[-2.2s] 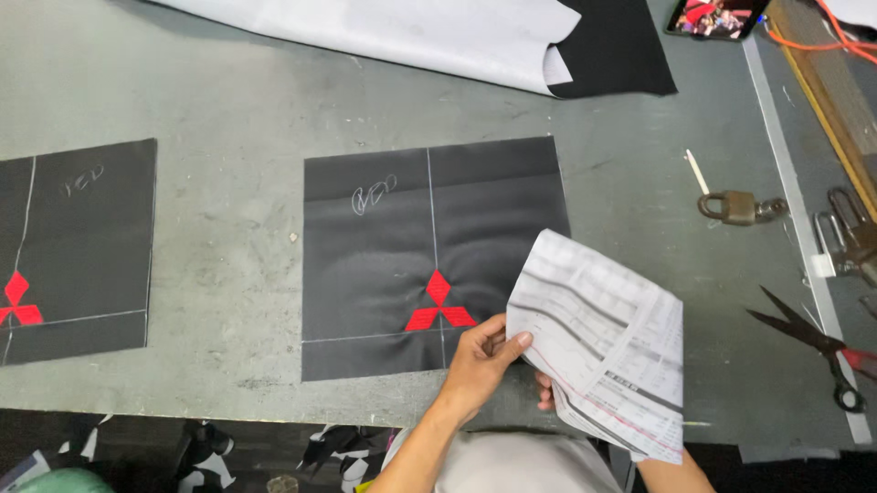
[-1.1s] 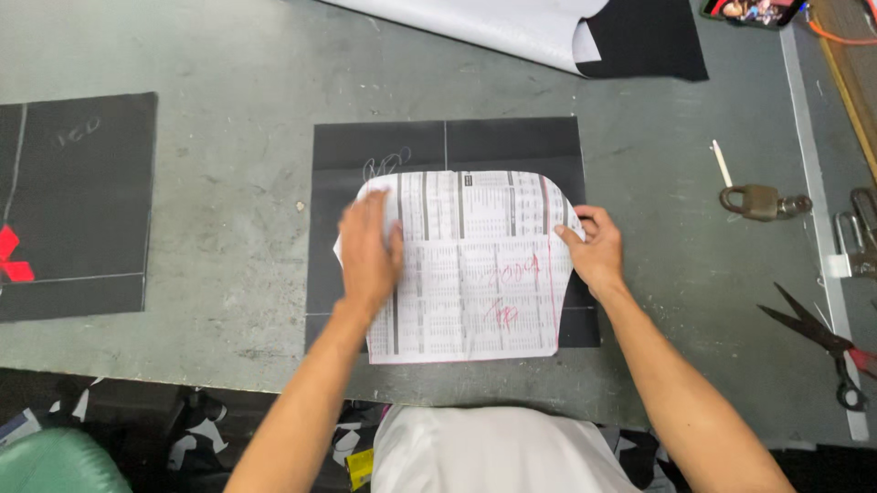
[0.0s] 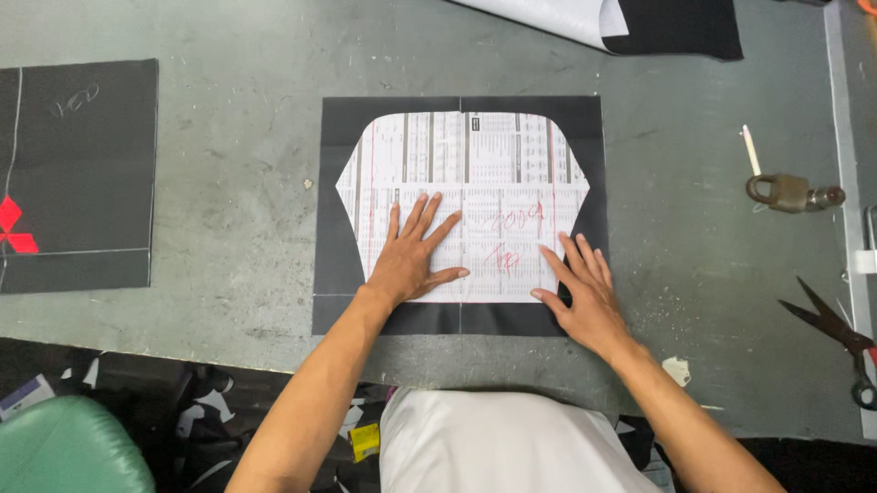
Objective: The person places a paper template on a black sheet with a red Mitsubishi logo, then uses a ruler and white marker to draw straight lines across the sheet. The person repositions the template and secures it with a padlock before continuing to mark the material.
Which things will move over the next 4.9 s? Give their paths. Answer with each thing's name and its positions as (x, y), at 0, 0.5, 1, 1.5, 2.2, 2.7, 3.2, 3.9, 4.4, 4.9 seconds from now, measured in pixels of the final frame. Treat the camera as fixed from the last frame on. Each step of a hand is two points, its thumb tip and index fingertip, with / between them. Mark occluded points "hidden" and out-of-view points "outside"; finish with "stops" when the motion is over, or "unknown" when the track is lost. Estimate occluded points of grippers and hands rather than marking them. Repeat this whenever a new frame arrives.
white printed paper template: (463, 205) (462, 206) (461, 206) (461, 206) (461, 204) (463, 206) (465, 208) (460, 184) (462, 207) (460, 206)
left hand: (464, 277)/(456, 215) (475, 312)/(462, 250) (469, 314)/(461, 244) (470, 278)/(460, 240) (462, 275)/(459, 231) (461, 290)/(456, 227) (465, 255)/(460, 232) (427, 229)/(456, 221) (456, 274)/(454, 225) (454, 309)/(452, 221)
right hand: (534, 296)/(541, 251) (537, 300)/(544, 254) (532, 321)/(541, 257) (544, 295)/(539, 272) (549, 305)/(537, 292) (550, 312)/(539, 300) (551, 305)/(544, 298) (567, 222)/(567, 213) (551, 300)/(543, 290) (542, 296)/(541, 270)

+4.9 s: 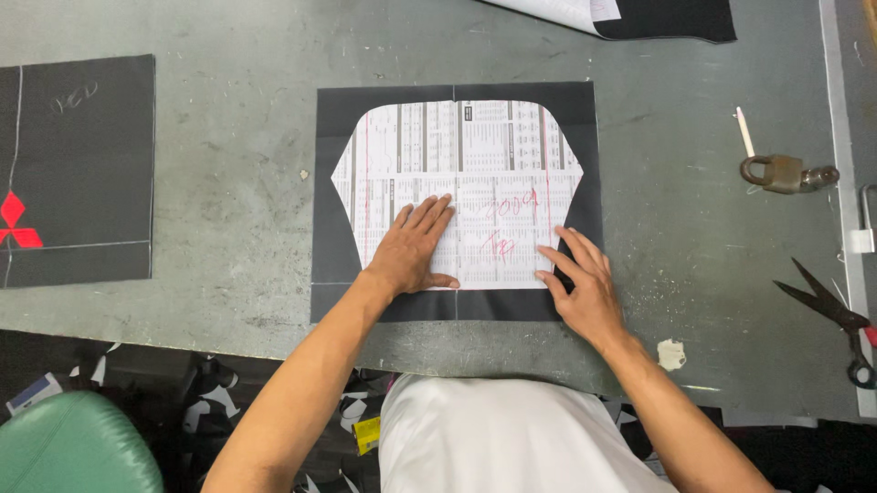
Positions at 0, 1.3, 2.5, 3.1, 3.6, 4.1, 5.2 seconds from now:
white printed paper template: (458, 193) (457, 190) (461, 196) (461, 198) (464, 199) (459, 175) (458, 194)
left hand: (454, 296)/(450, 208) (461, 284)/(449, 206) (471, 244)/(461, 208) (459, 241)/(458, 212) (432, 232)/(458, 221) (428, 216)/(452, 219) (456, 296)/(453, 214)
right hand: (541, 279)/(540, 254) (534, 301)/(527, 278) (539, 304)/(530, 282) (539, 308)/(532, 285) (543, 290)/(541, 282) (551, 201)/(551, 195) (545, 285)/(554, 249)

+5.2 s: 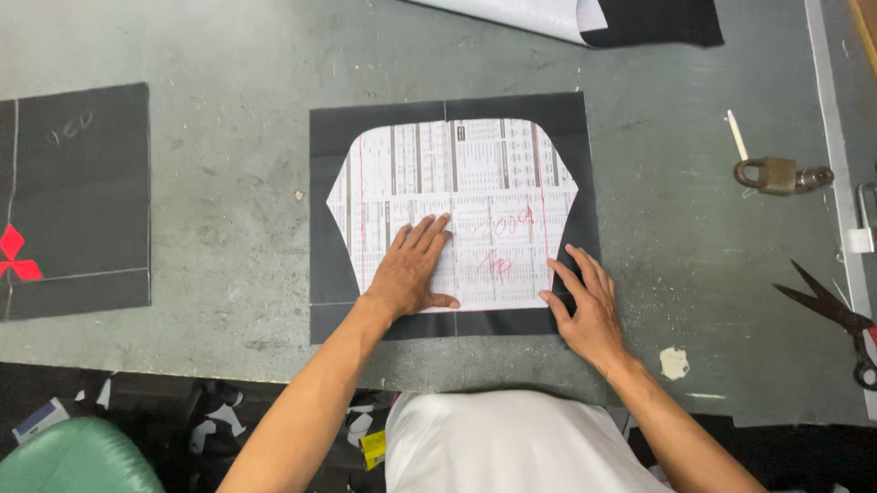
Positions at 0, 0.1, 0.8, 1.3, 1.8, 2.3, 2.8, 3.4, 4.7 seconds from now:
white printed paper template: (452, 214) (451, 215) (452, 212) (463, 209) (463, 204) (459, 211) (460, 220) (442, 150) (428, 150)
red and black scissors: (840, 315) (840, 315) (840, 315) (840, 315) (841, 293) (812, 307) (783, 329) stops
long metal ruler: (837, 153) (837, 153) (837, 153) (837, 153) (837, 153) (837, 153) (818, 154) (840, 356) (412, 334)
left hand: (455, 314)/(448, 233) (454, 314)/(450, 232) (462, 307)/(451, 231) (472, 280)/(454, 225) (466, 273)/(447, 222) (491, 316)/(479, 254) (497, 316)/(492, 271) (441, 212)/(467, 177) (356, 350)/(351, 312)
right hand: (543, 299)/(550, 263) (544, 301)/(549, 264) (548, 305)/(548, 264) (555, 299)/(556, 262) (826, 282)/(853, 271) (782, 320)/(795, 303) (828, 328)/(846, 318) (847, 485)/outside (684, 225)/(689, 227)

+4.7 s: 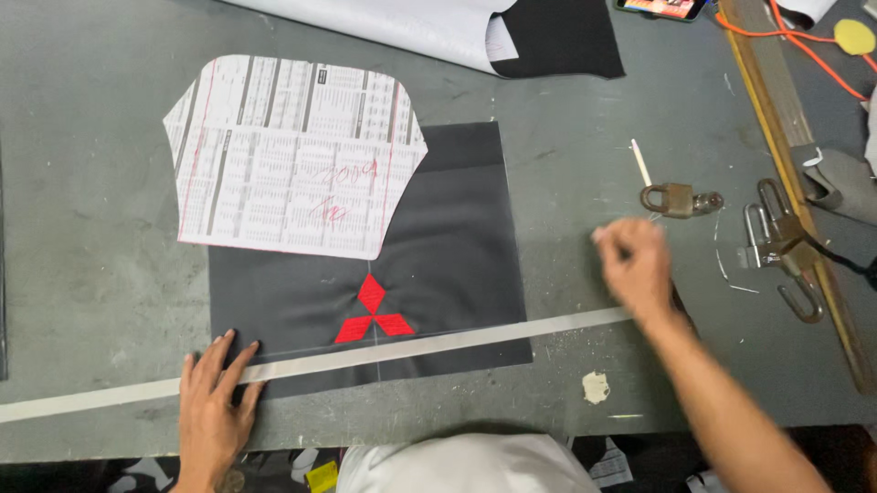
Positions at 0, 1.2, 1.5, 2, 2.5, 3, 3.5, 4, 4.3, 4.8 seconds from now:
long metal ruler: (322, 362) (374, 352) (370, 353) (349, 353) (359, 354) (389, 355) (382, 358) (382, 357) (373, 359) (356, 360)
white marker pencil: (640, 163) (571, 353) (570, 352) (568, 355) (569, 354) (574, 358) (571, 357) stops
left hand: (259, 384)/(249, 344) (248, 373)/(243, 351) (246, 374)/(241, 354) (244, 375)/(238, 354) (241, 378)/(233, 356) (231, 379)/(217, 360) (236, 386)/(226, 356) (234, 380)/(221, 360) (234, 380)/(224, 359) (243, 388)/(229, 365)
right hand: (595, 239)/(600, 241) (553, 353)/(546, 331) (551, 352)/(545, 332) (551, 354)/(546, 334) (553, 356)/(547, 337) (561, 360)/(558, 343) (560, 361)/(556, 344) (560, 362)/(554, 341) (558, 360)/(553, 339) (550, 357)/(545, 335)

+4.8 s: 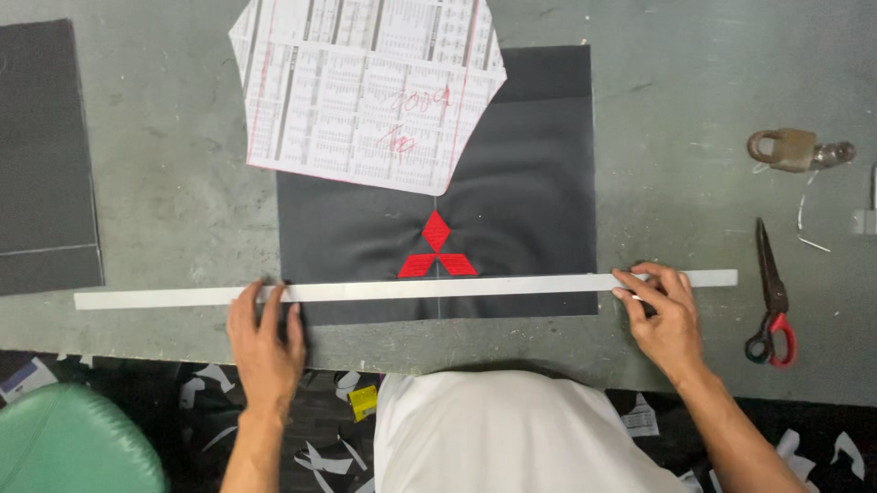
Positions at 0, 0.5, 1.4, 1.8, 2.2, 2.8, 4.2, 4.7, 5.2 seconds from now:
long metal ruler: (408, 289) (410, 290) (407, 290) (405, 291) (409, 291) (398, 288) (404, 292) (389, 289) (402, 289)
white marker pencil: (637, 297) (615, 296) (609, 282) (464, 310) (413, 306) (635, 312) (450, 306) (454, 315) (500, 299)
left hand: (300, 308)/(286, 286) (450, 347)/(449, 312) (358, 292)/(341, 286) (357, 287)/(325, 276) (359, 288)/(327, 275) (357, 284)/(330, 274) (326, 290)/(303, 281) (473, 277)/(457, 265) (491, 279)/(487, 257)
right hand: (615, 295)/(613, 272) (592, 297)/(588, 275) (602, 290)/(594, 267) (489, 320)/(467, 294) (432, 320)/(413, 301) (636, 328)/(625, 308) (465, 325)/(455, 305) (468, 329)/(453, 305) (524, 313)/(520, 300)

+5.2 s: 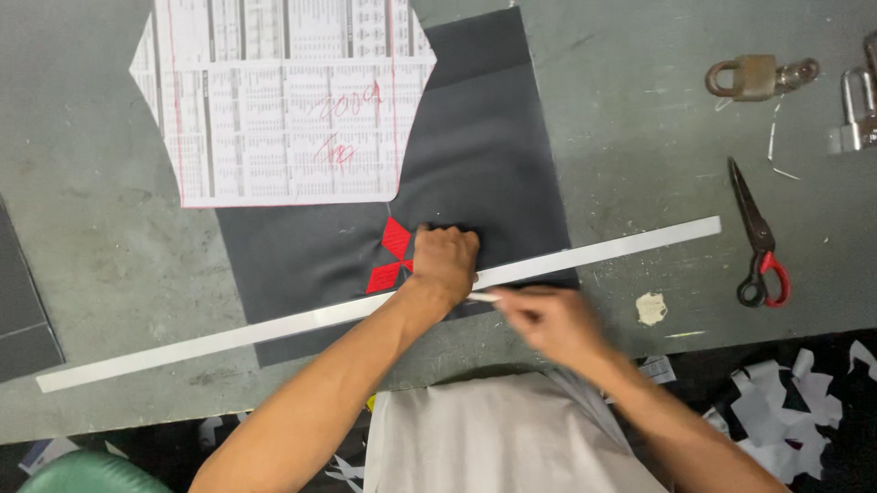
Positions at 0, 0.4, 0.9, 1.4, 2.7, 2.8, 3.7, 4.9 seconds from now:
long metal ruler: (384, 304) (392, 300) (380, 303) (240, 377) (66, 388) (66, 389) (84, 382) (112, 381)
white marker pencil: (485, 297) (614, 233) (568, 240) (373, 331) (313, 352) (314, 352) (325, 351) (325, 353)
black sheet with red logo: (19, 308) (19, 308) (19, 308) (51, 274) (118, 279) stops
left hand: (473, 277)/(465, 256) (469, 269)/(466, 256) (162, 312)/(139, 306) (191, 283)/(130, 268) (21, 398)/(9, 381) (21, 399)/(7, 382) (18, 396)/outside (11, 395)/outside
right hand: (511, 308)/(505, 295) (636, 266)/(619, 238) (576, 272)/(572, 263) (383, 363)/(380, 351) (319, 379)/(300, 363) (318, 379)/(299, 363) (337, 376)/(313, 362) (330, 378)/(315, 366)

